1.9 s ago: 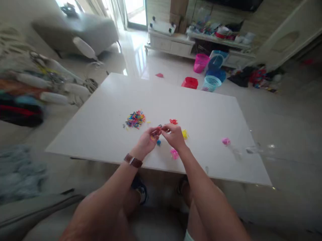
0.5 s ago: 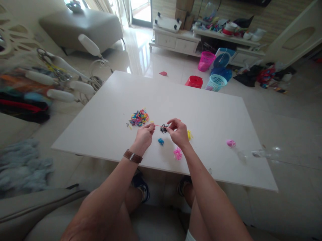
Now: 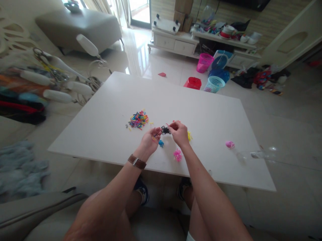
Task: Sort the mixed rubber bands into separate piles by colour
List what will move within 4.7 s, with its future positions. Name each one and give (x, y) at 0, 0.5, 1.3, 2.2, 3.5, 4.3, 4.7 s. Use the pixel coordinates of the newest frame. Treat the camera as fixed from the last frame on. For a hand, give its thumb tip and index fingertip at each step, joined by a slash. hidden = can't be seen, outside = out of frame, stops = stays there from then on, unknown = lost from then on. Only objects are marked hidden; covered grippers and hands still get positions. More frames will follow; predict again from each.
red rubber band: (168, 125) (176, 125) hidden hidden hidden hidden hidden
pink rubber band: hidden hidden hidden (164, 131) (178, 151) hidden hidden
left hand: (157, 128)/(157, 128) (153, 127)/(156, 125) (153, 126)/(159, 125) (163, 130)/(161, 129) (155, 131)/(158, 128) (162, 134)/(166, 131) (163, 134)/(167, 131)
right hand: (169, 126)/(170, 128) (179, 125)/(177, 123) (154, 138)/(153, 139) (165, 131)/(166, 133) (181, 154)/(181, 155) (164, 139)/(161, 140) (170, 132)/(170, 133)

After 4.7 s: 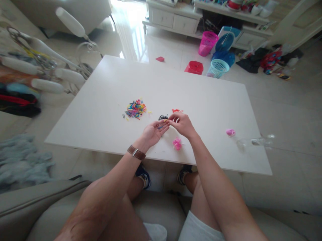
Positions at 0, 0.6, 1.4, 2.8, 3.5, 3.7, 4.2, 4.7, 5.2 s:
handful of mixed rubber bands: hidden hidden hidden (130, 113) (133, 111) (129, 109) (122, 112) (125, 111) (139, 114)
yellow rubber band: (168, 120) (189, 123) hidden hidden hidden hidden hidden hidden hidden
left hand: (162, 122)/(165, 119) (158, 121)/(165, 118) (156, 116)/(164, 118) unknown
right hand: (169, 121)/(168, 122) (191, 122)/(191, 122) (163, 126)/(162, 127) (163, 129)/(163, 131) (165, 128)/(164, 130) (164, 129)/(164, 131) (164, 130)/(163, 132) (163, 131)/(162, 133) (161, 121)/(160, 123)

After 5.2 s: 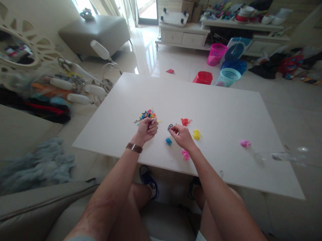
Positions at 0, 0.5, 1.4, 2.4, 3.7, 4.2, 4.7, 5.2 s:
handful of mixed rubber bands: (150, 125) (162, 134) (161, 129) (158, 129) (166, 137) (165, 136) (170, 136) (168, 135)
blue rubber band: hidden hidden (168, 129) (169, 138) hidden hidden hidden hidden
pink rubber band: hidden hidden hidden hidden (167, 132) (186, 147) hidden hidden
left hand: (154, 120)/(151, 123) (168, 128)/(164, 133) (163, 123)/(166, 129) (160, 123)/(164, 126) (169, 126)/(170, 135) (169, 130)/(174, 128) (172, 134)/(177, 128) (172, 133)/(176, 128)
right hand: (170, 131)/(169, 132) (167, 129)/(167, 128) (170, 131)/(169, 132) (171, 137)/(170, 138) (167, 133)/(166, 134) (190, 146)/(188, 147) (185, 134)/(185, 136) (177, 131)/(176, 133)

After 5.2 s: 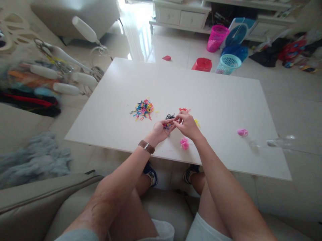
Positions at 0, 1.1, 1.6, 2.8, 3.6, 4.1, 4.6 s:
handful of mixed rubber bands: (166, 125) (160, 122) (162, 123) (167, 125) (163, 124) (161, 123) (156, 122)
red rubber band: hidden (161, 120) (181, 111) hidden hidden hidden hidden
left hand: (170, 123)/(175, 118) (162, 117)/(164, 113) (165, 122)/(168, 115) (171, 120)/(173, 118) (165, 131)/(163, 131) (166, 118)/(164, 121) (158, 117)/(160, 116)
right hand: (175, 121)/(175, 123) (163, 121)/(160, 119) (181, 114)/(181, 114) (176, 118)/(175, 119) (175, 118)/(176, 121) (174, 120)/(174, 123) (170, 128)/(166, 126)

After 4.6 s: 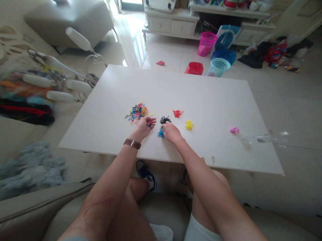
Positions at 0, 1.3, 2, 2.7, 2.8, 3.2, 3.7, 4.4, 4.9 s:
handful of mixed rubber bands: (150, 125) (153, 125) (155, 122) (164, 126) (164, 126) (161, 122) (156, 120) (163, 122) (162, 123)
red rubber band: hidden (165, 117) (176, 113) hidden hidden hidden hidden hidden hidden
blue rubber band: hidden hidden hidden hidden hidden (169, 118) (160, 134) hidden hidden
left hand: (152, 119)/(154, 118) (155, 121)/(159, 116) (154, 117)/(161, 113) (166, 122)/(168, 115) (166, 123)/(168, 114) (161, 120)/(161, 112) (156, 116)/(157, 113) (164, 122)/(165, 118) (163, 118)/(163, 119)
right hand: (165, 130)/(161, 129) (166, 117)/(165, 118) (177, 110)/(179, 111) (168, 130)/(165, 132) (168, 128)/(166, 128) (170, 118)/(170, 119) (161, 135)/(161, 135) (166, 120)/(165, 122) (165, 120)/(166, 121)

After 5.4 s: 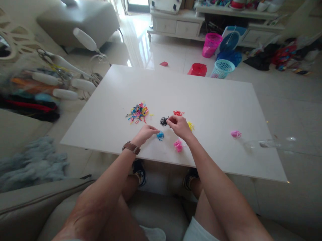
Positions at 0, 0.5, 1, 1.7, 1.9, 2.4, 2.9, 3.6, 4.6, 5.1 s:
pink rubber band: hidden hidden hidden hidden hidden (160, 124) (163, 122) (167, 118) (176, 136) (181, 141)
left hand: (160, 132)/(159, 134) (157, 132)/(156, 132) (155, 123)/(161, 118) (156, 123)/(161, 119) (158, 125)/(163, 118) (160, 124)/(162, 120) (162, 124)/(162, 121) (159, 123)/(160, 119) (168, 127)/(165, 129) (176, 133)/(174, 135)
right hand: (167, 121)/(168, 124) (168, 121)/(168, 125) (163, 122)/(164, 122) (160, 126)/(158, 127) (160, 125)/(159, 126) (160, 124)/(160, 124) (163, 121)/(164, 122) (168, 117)/(168, 118) (176, 135)/(176, 136) (181, 140)/(181, 141)

